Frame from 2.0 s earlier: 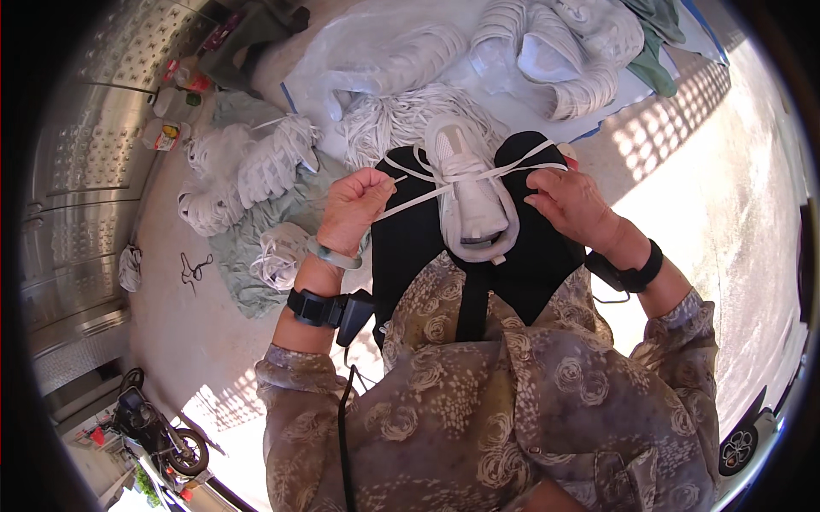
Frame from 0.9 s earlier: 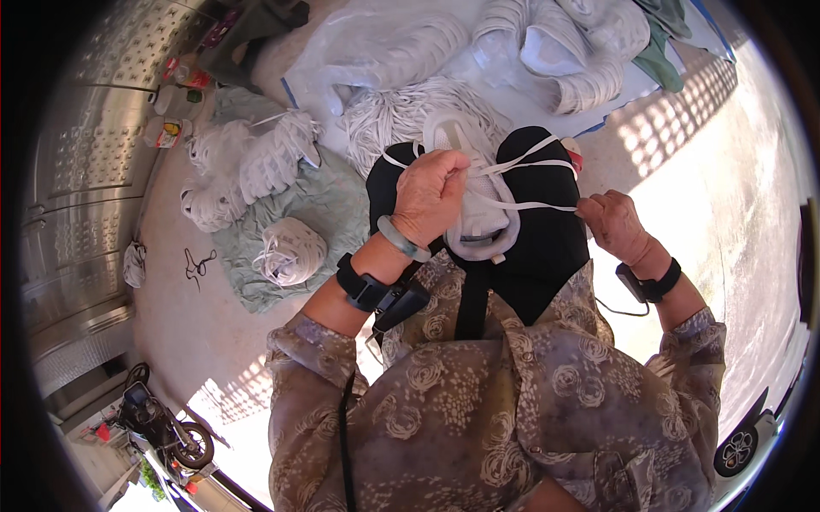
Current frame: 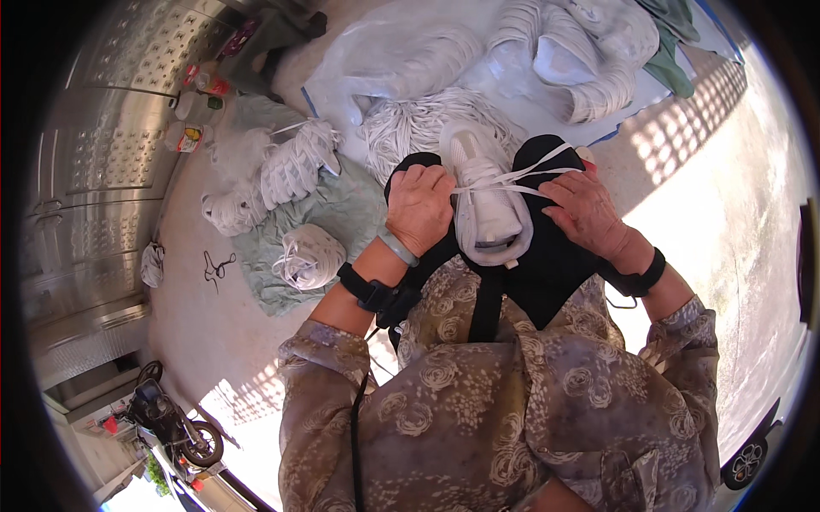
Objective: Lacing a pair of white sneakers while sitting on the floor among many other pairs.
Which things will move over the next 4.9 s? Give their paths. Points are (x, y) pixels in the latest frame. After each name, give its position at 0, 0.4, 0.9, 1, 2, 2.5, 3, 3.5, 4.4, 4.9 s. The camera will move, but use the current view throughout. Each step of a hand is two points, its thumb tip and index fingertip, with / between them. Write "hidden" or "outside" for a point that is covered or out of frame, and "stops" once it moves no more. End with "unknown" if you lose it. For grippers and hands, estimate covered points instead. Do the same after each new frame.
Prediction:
white shoelace: (489, 183) (493, 182) (493, 185) (506, 182) (501, 185) (482, 194) (491, 189) (495, 191) (487, 190) (483, 192)
left hand: (444, 199)/(449, 181) (461, 189)/(473, 187) (459, 169)/(457, 177) (484, 175)/(478, 173) (472, 210)/(470, 208) (298, 309)/(296, 308) (463, 197)/(451, 188) (460, 223)/(453, 229) (390, 274)/(387, 260) (472, 199)/(454, 203)
right hand: (554, 211)/(549, 191) (542, 213)/(540, 208) (605, 226)/(603, 215) (568, 227)/(567, 198) (526, 201)/(524, 166) (518, 208)/(524, 172) (515, 174)/(524, 177) (527, 164)/(522, 154) (515, 203)/(512, 186) (513, 215)/(512, 194)

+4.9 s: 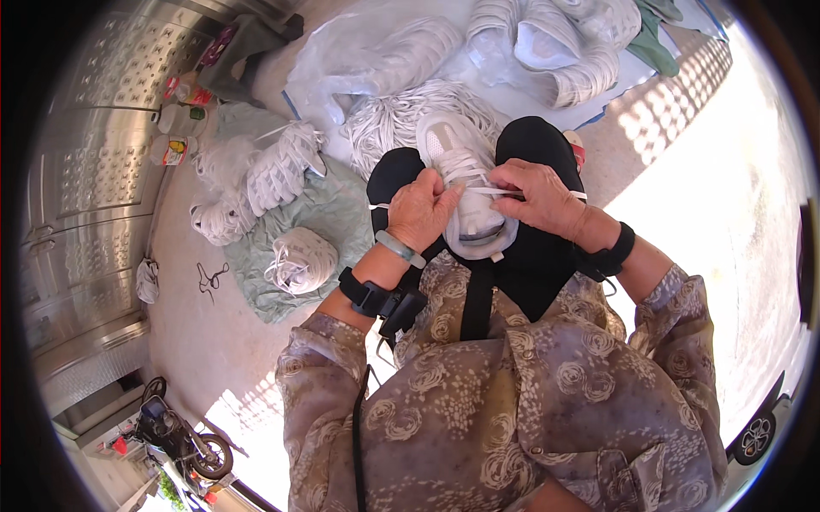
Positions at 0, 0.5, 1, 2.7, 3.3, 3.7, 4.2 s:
white sneaker: (466, 187) (463, 186) (464, 186) (484, 177) (475, 180) (474, 183) (475, 194)
white shoelace: (469, 182) (468, 182) (467, 186) (483, 176) (476, 178) (476, 181) (450, 190)
left hand: (458, 190)/(440, 195) (450, 178)/(438, 185) (431, 230)/(432, 229) (474, 233)/(458, 237) (455, 226)/(439, 230) (428, 211)/(421, 214) (432, 197)/(430, 196)
right hand: (501, 204)/(498, 183) (501, 202)/(499, 188) (503, 201)/(500, 185) (525, 196)/(524, 192) (519, 204)/(518, 200) (517, 193)/(517, 189) (455, 176)/(454, 168)

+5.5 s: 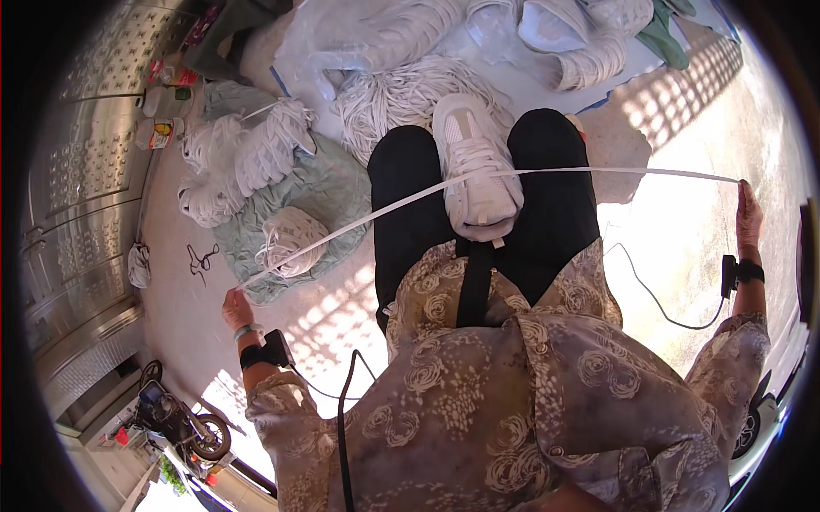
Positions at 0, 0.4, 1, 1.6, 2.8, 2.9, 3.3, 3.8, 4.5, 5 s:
white shoelace: (478, 174) (480, 173) (477, 160) (479, 161) (476, 160) (475, 157) (479, 159) (481, 159) (481, 159) (464, 157)
left hand: (240, 291)/(240, 291) (289, 268)/(293, 280) (449, 164)/(452, 179) (443, 173)/(444, 171) (446, 171)/(446, 180) (447, 173)/(449, 178) (459, 173)/(450, 181) (470, 199)/(454, 172) (455, 196)/(444, 193) (456, 193)/(447, 192)
right hand: (742, 192)/(743, 181) (689, 187)/(684, 204) (506, 150)/(508, 159) (509, 162)/(509, 160) (514, 166)/(517, 165) (514, 166)/(513, 163) (511, 164)/(514, 163) (507, 176)/(511, 165) (516, 177)/(524, 166) (490, 182)/(491, 177)

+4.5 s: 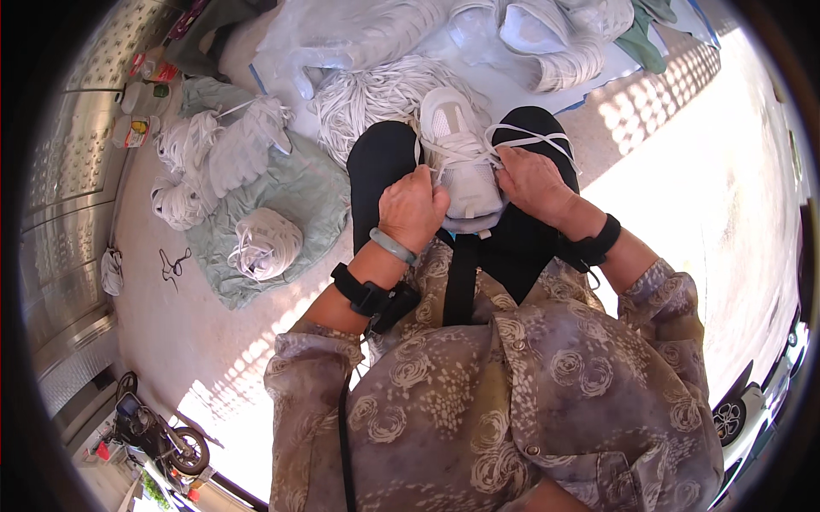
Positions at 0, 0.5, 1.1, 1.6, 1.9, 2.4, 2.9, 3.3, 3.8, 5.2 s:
white shoelace: (464, 154) (448, 150) (491, 132) (534, 148) (487, 155) (474, 154) (478, 153) (481, 153) (480, 152) (470, 155)
left hand: (438, 190)/(426, 187) (438, 187)/(429, 186) (431, 183)/(434, 167) (526, 182)/(521, 169) (544, 212)/(542, 211) (452, 184)/(448, 181) (449, 189)/(444, 182) (448, 186)/(446, 181) (446, 185)/(447, 177) (440, 172)/(438, 159)
right hand: (499, 172)/(506, 161) (474, 175)/(475, 170) (448, 180)/(448, 172) (581, 210)/(593, 213) (563, 223)/(574, 221) (491, 193)/(504, 182) (492, 188)/(506, 176) (493, 189)/(504, 177) (493, 189)/(502, 177) (521, 170)/(522, 165)

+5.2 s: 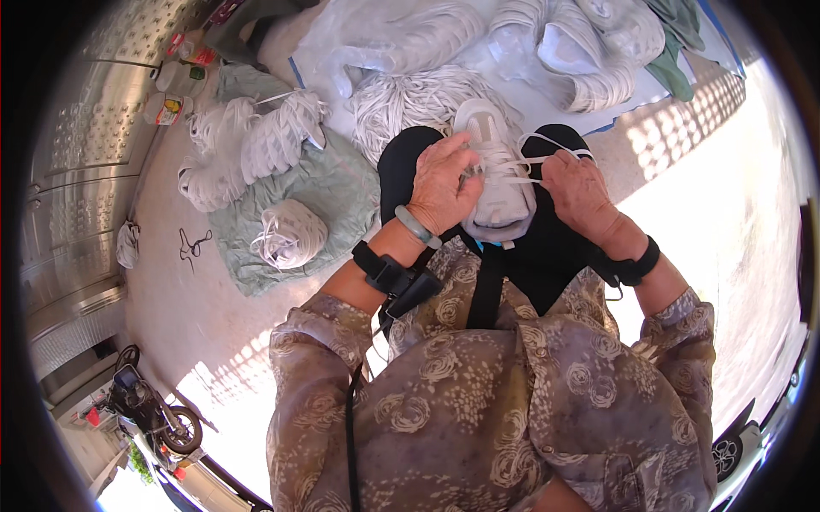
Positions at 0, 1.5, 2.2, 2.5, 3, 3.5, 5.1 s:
white sneaker: (495, 172) (497, 170) (496, 171) (496, 170) (493, 173) (503, 154) (494, 176)
white shoelace: (505, 165) (505, 168) (505, 174) (501, 173) (497, 169) (524, 167) (496, 173)
left hand: (475, 178)/(474, 166) (463, 134)/(472, 128) (478, 185)/(481, 165) (473, 189)/(473, 167) (469, 191)/(466, 173) (507, 181)/(507, 178) (458, 186)/(453, 175)
right hand: (551, 184)/(553, 179) (629, 196)/(633, 197) (722, 226)/(725, 227) (684, 229)/(688, 229) (510, 204)/(519, 163) (526, 194)/(529, 184) (524, 165)/(525, 163)

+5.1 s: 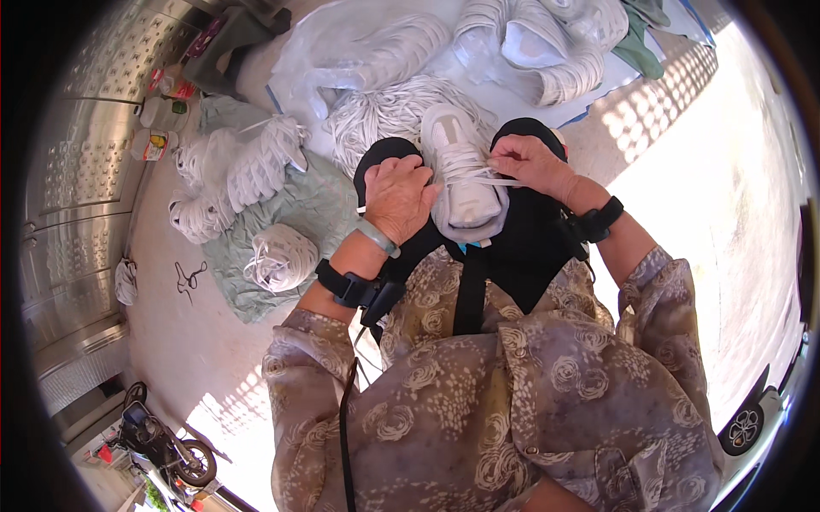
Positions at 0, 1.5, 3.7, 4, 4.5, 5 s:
left hand: (432, 189)/(426, 179) (410, 265)/(397, 276) (460, 208)/(461, 188) (459, 207)/(458, 192) (460, 201)/(453, 192) (464, 197)/(460, 189)
right hand: (495, 161)/(497, 159) (487, 148)/(490, 153) (529, 150)/(521, 148) (484, 181)/(483, 176) (485, 180)/(490, 179) (489, 181)/(492, 177)

